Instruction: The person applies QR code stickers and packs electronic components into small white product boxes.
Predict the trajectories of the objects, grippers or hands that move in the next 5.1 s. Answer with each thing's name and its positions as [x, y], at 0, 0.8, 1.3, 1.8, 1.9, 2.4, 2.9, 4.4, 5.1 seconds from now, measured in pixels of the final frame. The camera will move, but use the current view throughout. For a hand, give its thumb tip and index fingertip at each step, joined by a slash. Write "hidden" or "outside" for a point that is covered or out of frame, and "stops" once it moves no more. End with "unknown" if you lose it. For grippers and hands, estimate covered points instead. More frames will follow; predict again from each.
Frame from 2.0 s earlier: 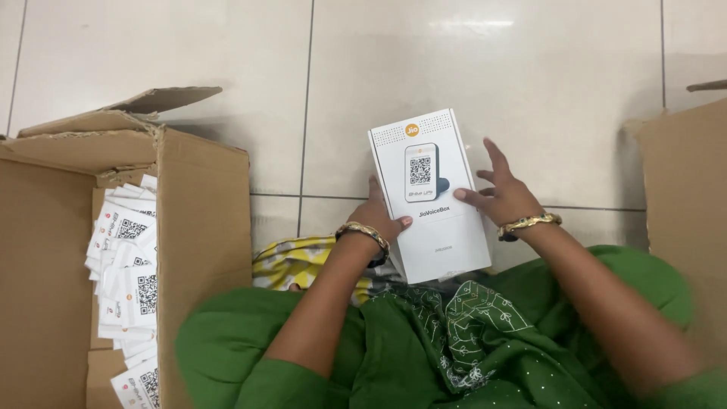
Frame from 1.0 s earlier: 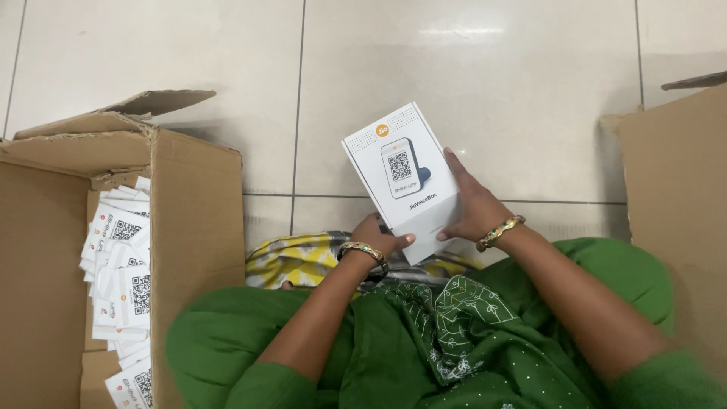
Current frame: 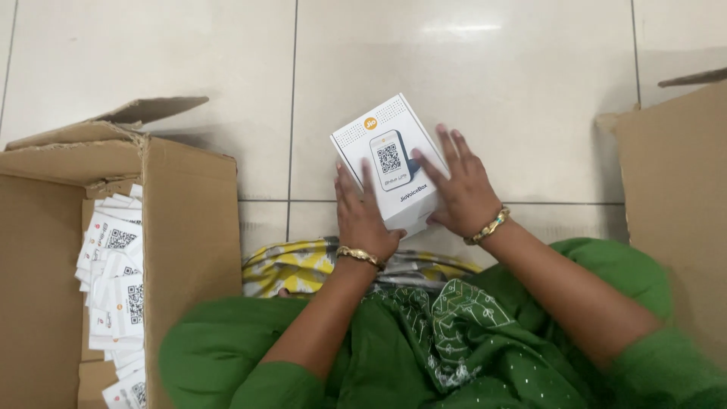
white JioVoiceBox product box: [389, 165] [433, 180] outside stops
white JioVoiceBox product box: hidden hidden hidden outside outside outside outside [408, 164] [421, 180]
left hand: [403, 233]/[360, 156] [412, 215]/[426, 186] [281, 236]/[265, 198] outside outside outside unknown
right hand: [431, 217]/[414, 148] [448, 208]/[446, 185] [464, 172]/[466, 147] [391, 223]/[392, 189] [340, 254]/[341, 218] outside outside [419, 38]/outside [434, 201]/[423, 179]

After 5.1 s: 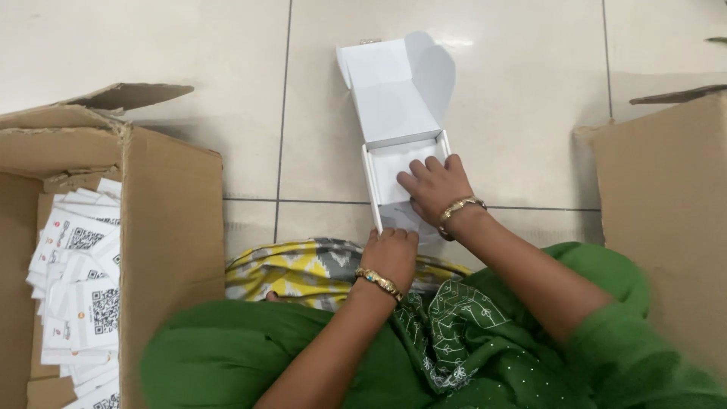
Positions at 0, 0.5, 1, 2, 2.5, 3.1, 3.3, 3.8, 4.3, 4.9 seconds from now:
plastic-wrapped QR speaker device: hidden outside outside [466, 288] [422, 273] [414, 233] [417, 182] [415, 174] [413, 188] [339, 247]
left hand: [408, 250]/[409, 239] [409, 263]/[393, 233] [547, 279]/[552, 231] [432, 240]/[437, 226] [389, 222]/[404, 221] [366, 182]/[400, 188] [380, 159]/[373, 164] [398, 225]/[370, 155] [403, 254]/[382, 164] [110, 302]/[53, 306]
right hand: [418, 206]/[408, 183] [457, 188]/[450, 178] outside [485, 253]/[463, 202] [460, 214]/[438, 210] [427, 217]/[417, 203] [427, 174]/[435, 159] [437, 179]/[458, 132] [441, 246]/[433, 160] [90, 312]/[64, 278]

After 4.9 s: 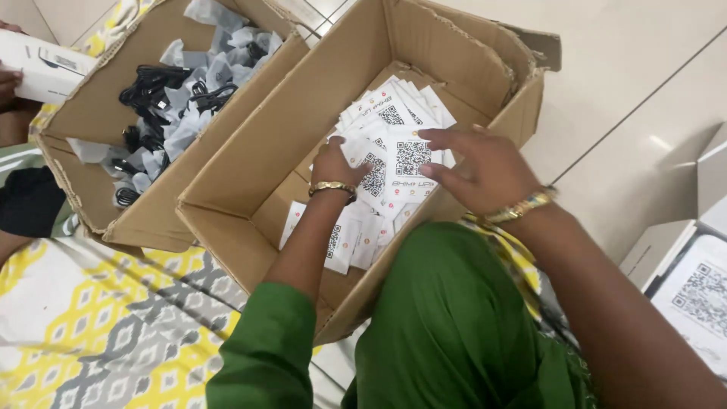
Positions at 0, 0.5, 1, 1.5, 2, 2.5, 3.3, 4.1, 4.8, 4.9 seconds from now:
white JioVoiceBox product box: [682, 273] [682, 273] [682, 273] [682, 273] outside outside [665, 300] [664, 280] [660, 347] outside
white QR code sticker card: [369, 174] [356, 162] outside [693, 297] outside outside hidden hidden hidden hidden
left hand: [373, 169]/[346, 144] [328, 142]/[320, 141] outside [656, 336]/[698, 302] [688, 298]/[647, 254] [676, 305]/outside [603, 270]/[660, 269] [599, 320]/[624, 243] [644, 335]/[688, 332] [692, 292]/outside
right hand: [432, 173]/[432, 140] [451, 183]/[452, 157] outside outside outside outside outside/[724, 310] [653, 360]/outside [682, 380]/[707, 339] outside

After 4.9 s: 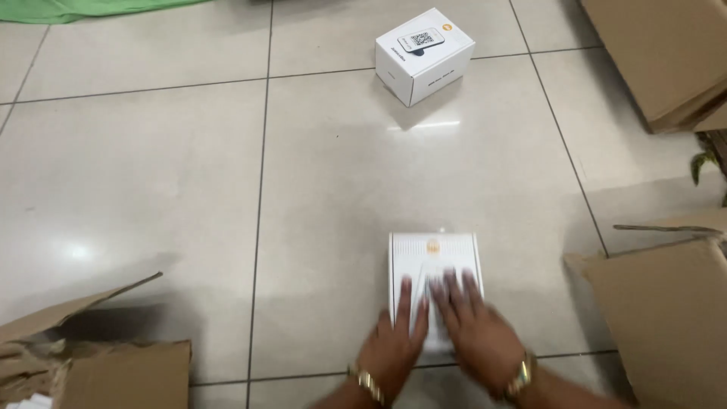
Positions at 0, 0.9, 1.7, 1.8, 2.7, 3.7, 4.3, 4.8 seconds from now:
white JioVoiceBox product box: hidden hidden outside outside [396, 351] [410, 345] [412, 378] [415, 387]
left hand: [405, 316]/[422, 286] outside outside outside [374, 384]/[365, 362] outside/[347, 356] outside outside/[451, 407]
right hand: [454, 324]/[433, 281] [386, 385]/[374, 339] outside outside [454, 365]/[441, 351] [438, 367]/[449, 371] [460, 387]/[458, 360] outside/[459, 402]

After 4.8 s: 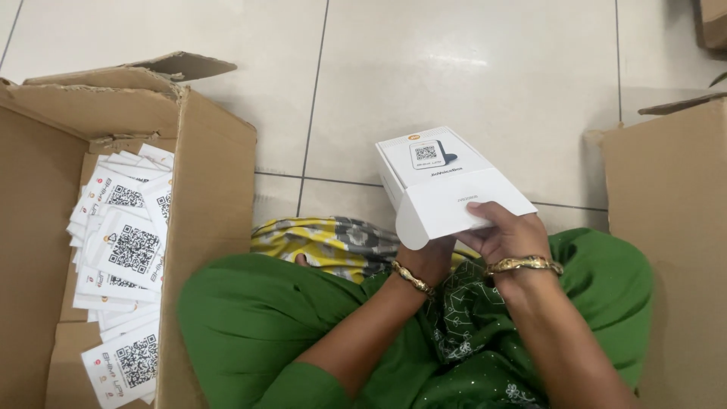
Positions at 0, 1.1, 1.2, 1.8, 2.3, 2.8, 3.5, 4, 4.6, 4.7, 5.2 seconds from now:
white JioVoiceBox product box: [441, 182] [411, 173] [414, 176] [411, 165] [420, 175] stops
plastic-wrapped QR speaker device: hidden hidden hidden hidden outside outside [498, 317] [473, 296] [443, 213] [432, 183] [417, 176]
left hand: [448, 238]/[456, 221] [427, 237]/[431, 221] [425, 238]/[428, 223] [407, 237]/[411, 208] [604, 290]/[606, 261] [658, 347]/[666, 316] [488, 277]/[482, 244] [451, 258]/[440, 221] [406, 178]/[405, 190] [414, 180]/[399, 183] [393, 225]/[379, 151]
right hand: [478, 205]/[476, 190] [419, 190]/[414, 158] [418, 188]/[413, 160] [420, 176]/[414, 159] outside outside [568, 335]/[563, 292] [487, 242]/[493, 205] [462, 210]/[460, 228] [453, 186]/[451, 205] [432, 236]/[454, 150]

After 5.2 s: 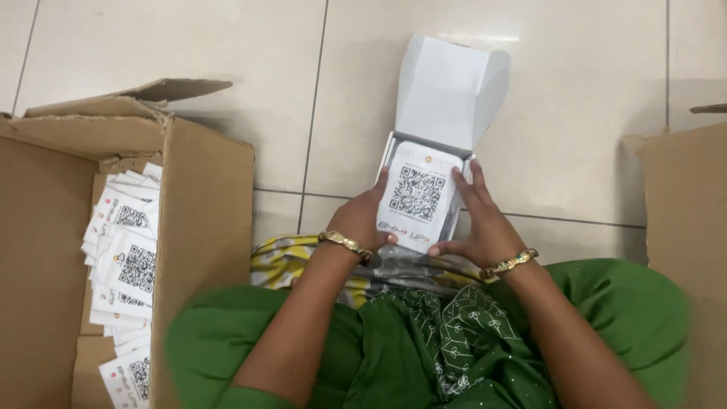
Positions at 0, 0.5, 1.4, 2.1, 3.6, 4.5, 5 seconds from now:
white JioVoiceBox product box: [423, 191] [414, 190] [414, 190] [414, 190] [417, 214] [412, 195] [407, 192]
plastic-wrapped QR speaker device: [417, 195] [383, 215] [383, 215] hidden hidden hidden hidden
white QR code sticker card: [135, 267] [135, 267] outside [414, 194] hidden hidden hidden
left hand: [394, 244]/[380, 166] [212, 253]/[178, 222] outside [418, 244]/[402, 190] [346, 208]/[384, 169] [396, 255]/[367, 230] [400, 257]/[387, 232]
right hand: [434, 257]/[460, 164] [336, 247]/[328, 189] [331, 317]/[329, 248] [450, 191]/[486, 151] [489, 237]/[452, 174] [438, 263]/[456, 206] [439, 262]/[453, 199]

